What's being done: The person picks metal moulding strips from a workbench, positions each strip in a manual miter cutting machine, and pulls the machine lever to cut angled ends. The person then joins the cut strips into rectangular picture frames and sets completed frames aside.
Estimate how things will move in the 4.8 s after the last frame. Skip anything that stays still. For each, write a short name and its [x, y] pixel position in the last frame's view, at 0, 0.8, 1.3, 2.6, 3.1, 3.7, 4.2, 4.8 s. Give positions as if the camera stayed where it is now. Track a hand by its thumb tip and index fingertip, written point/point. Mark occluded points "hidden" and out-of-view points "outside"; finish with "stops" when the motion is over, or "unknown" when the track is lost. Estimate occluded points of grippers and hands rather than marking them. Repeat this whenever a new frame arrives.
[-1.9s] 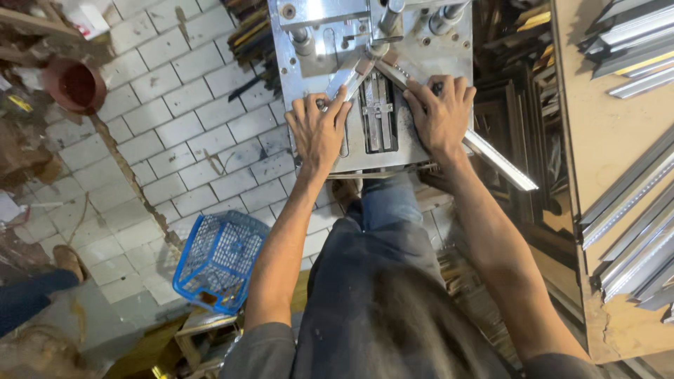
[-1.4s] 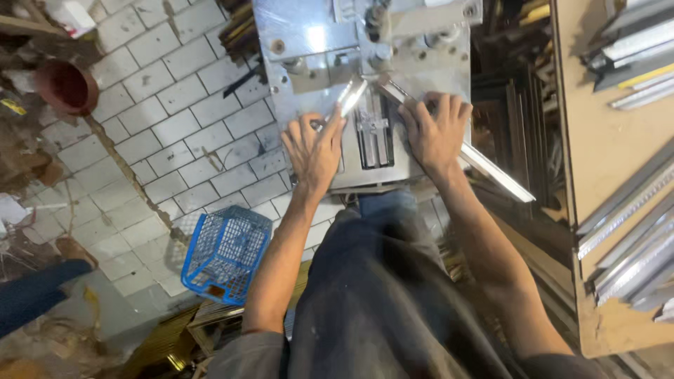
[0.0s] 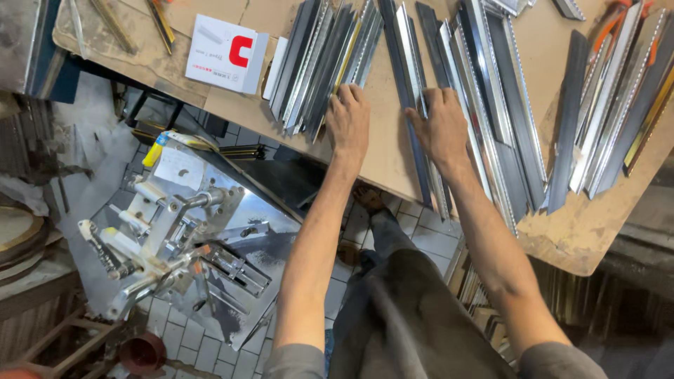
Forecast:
long beaded silver moulding strip: [487, 68] [487, 68] [487, 68] [487, 68] [487, 74] [410, 108] [318, 296] [306, 336]
short silver moulding strip: [360, 58] [225, 289] [218, 266] [221, 294] outside [270, 374] outside outside
long beaded silver moulding strip: [423, 111] [319, 239] [286, 228] [291, 236] [291, 301] [345, 279] outside [224, 313]
left hand: [359, 98]/[351, 81] [238, 304]/[226, 301] [229, 272]/[213, 268] [246, 307]/[235, 311] [289, 298]/[285, 296] [324, 275]/[306, 265] [303, 371]/[288, 373] [238, 304]/[220, 294]
right hand: [409, 114]/[428, 97] [309, 247]/[286, 242] [248, 236]/[232, 231] [315, 237]/[298, 213] [457, 115]/[486, 82] [380, 198]/[370, 199] [336, 231]/[347, 221] [268, 228]/[255, 223]

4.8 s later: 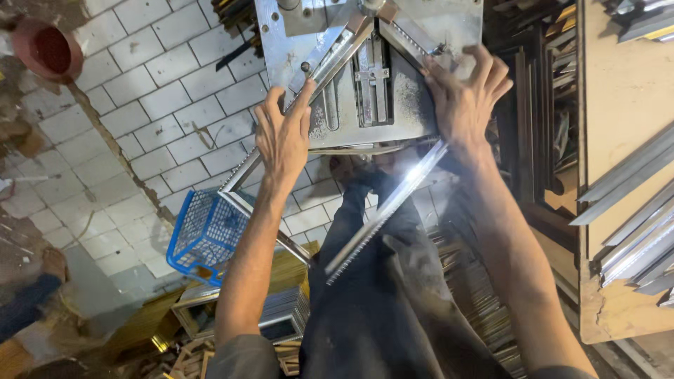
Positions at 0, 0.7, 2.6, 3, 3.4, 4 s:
short silver moulding strip: [415, 55] [404, 47] hidden [264, 227] [286, 252] [273, 233]
long beaded silver moulding strip: [386, 211] [381, 200] hidden [282, 156] [290, 140] [288, 124]
short silver moulding strip: [268, 228] [275, 234] hidden [406, 81] [402, 75] [403, 69]
long beaded silver moulding strip: [290, 111] [296, 112] [171, 97] [384, 200] [389, 207] [374, 201]
left hand: [307, 116]/[308, 89] [343, 67]/[337, 45] [23, 137]/[64, 109] [390, 36]/[379, 30] [331, 97]/[326, 73] [338, 74]/[328, 55]
right hand: [425, 80]/[426, 62] [411, 64]/[411, 48] [396, 70]/[397, 50] [395, 106]/[402, 59] [402, 87]/[407, 69] [399, 72]/[403, 60]

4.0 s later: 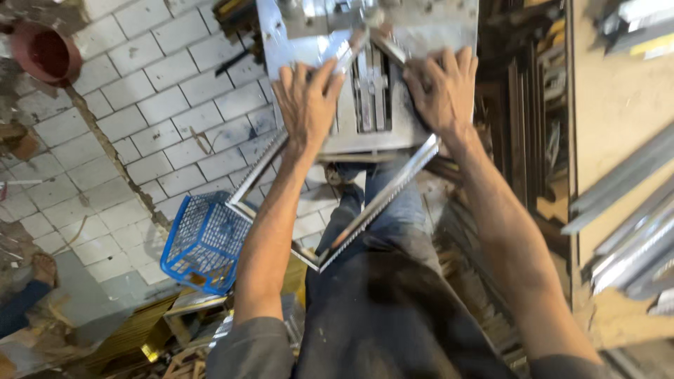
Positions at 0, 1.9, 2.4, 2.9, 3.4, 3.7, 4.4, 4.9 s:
short gold and black moulding strip: hidden [657, 37] [657, 37] [648, 63] outside outside outside outside
left hand: [344, 76]/[335, 57] [391, 105]/[384, 85] [389, 101]/[382, 87] [391, 98]/[383, 82] [390, 97]/[383, 81] [387, 95]/[382, 80] [382, 97]/[378, 82] [382, 97]/[378, 82]

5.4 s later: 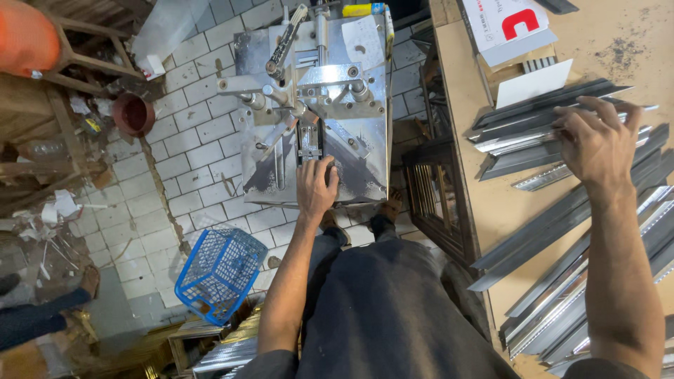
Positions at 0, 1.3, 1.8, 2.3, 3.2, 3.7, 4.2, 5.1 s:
short dark-backed silver moulding strip: [590, 114] [453, 213] [451, 214] [459, 225] [283, 236] [239, 159] [256, 136] [253, 137]
long beaded silver moulding strip: hidden hidden hidden hidden [615, 283] [370, 211] [329, 170] [326, 169]
left hand: [335, 167]/[332, 156] [399, 224]/[399, 203] [396, 223]/[395, 204] [393, 231]/[392, 212] [317, 229]/[310, 209] [289, 167]/[287, 153] [301, 159]/[295, 145] [302, 160]/[299, 147]

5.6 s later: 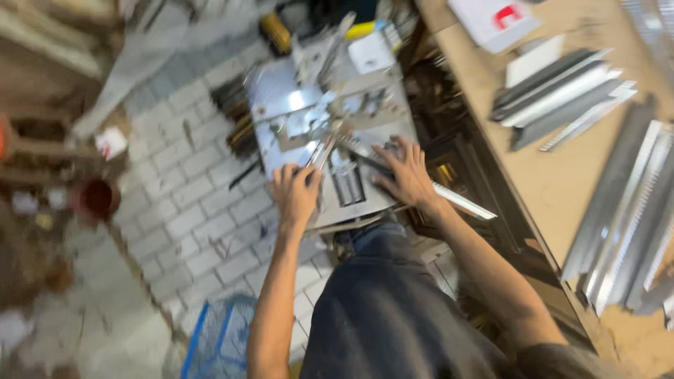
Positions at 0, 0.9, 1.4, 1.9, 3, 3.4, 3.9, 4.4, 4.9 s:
short dark-backed silver moulding strip: [320, 156] [445, 82] [542, 24] [542, 24] [542, 24] [542, 24] hidden hidden hidden
long beaded silver moulding strip: [421, 181] [622, 116] hidden hidden [581, 170] stops
short beaded silver moulding strip: [588, 118] [588, 118] hidden hidden [321, 182] [330, 177] [278, 218] [294, 204] [325, 189]
left hand: [316, 174]/[311, 170] [297, 189]/[299, 189] [304, 176]/[298, 174] [333, 192]/[316, 177] [339, 193]/[347, 190] [342, 191]/[349, 190] [301, 233]/[286, 228] [313, 229]/[302, 223] [315, 219]/[311, 204]
right hand: [375, 176]/[378, 144] [562, 149]/[586, 146] [561, 162]/[577, 166] [583, 181]/[586, 179] [407, 303]/[349, 265] [398, 291]/[337, 255] [576, 216]/[595, 211] [568, 237]/[593, 232] [576, 238]/[584, 227]

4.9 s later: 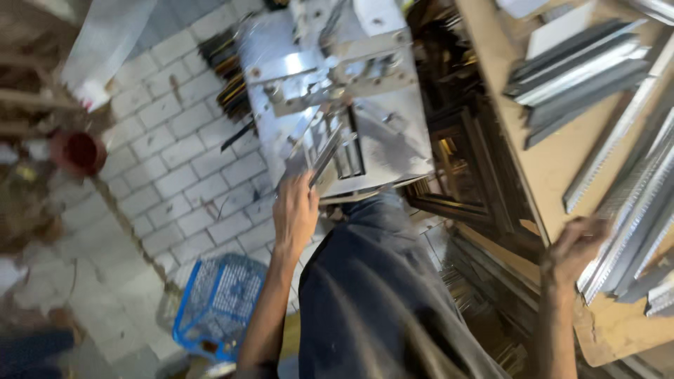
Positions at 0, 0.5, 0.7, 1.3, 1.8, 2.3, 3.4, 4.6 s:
long beaded silver moulding strip: [616, 124] [616, 124] [616, 124] [616, 124] [616, 124] [616, 124] hidden [357, 242]
short beaded silver moulding strip: [323, 160] [321, 135] [322, 139] [321, 140] [323, 140] [315, 135] [251, 261] [284, 289]
long beaded silver moulding strip: [627, 200] [417, 159] [416, 162] [412, 151] [415, 152] [410, 149] [341, 196] [282, 183]
left hand: [313, 191]/[308, 176] [317, 146]/[311, 134] [318, 149]/[313, 135] [320, 146]/[313, 132] [320, 145]/[314, 131] [318, 139]/[311, 128] [326, 186]/[319, 176] [293, 190]/[291, 165]
right hand: [580, 223]/[590, 212] [440, 180]/[434, 161] [442, 188]/[435, 169] [393, 151]/[390, 133] [364, 128]/[369, 121] [359, 122]/[366, 107] [603, 147]/[602, 149] [393, 159]/[386, 140]

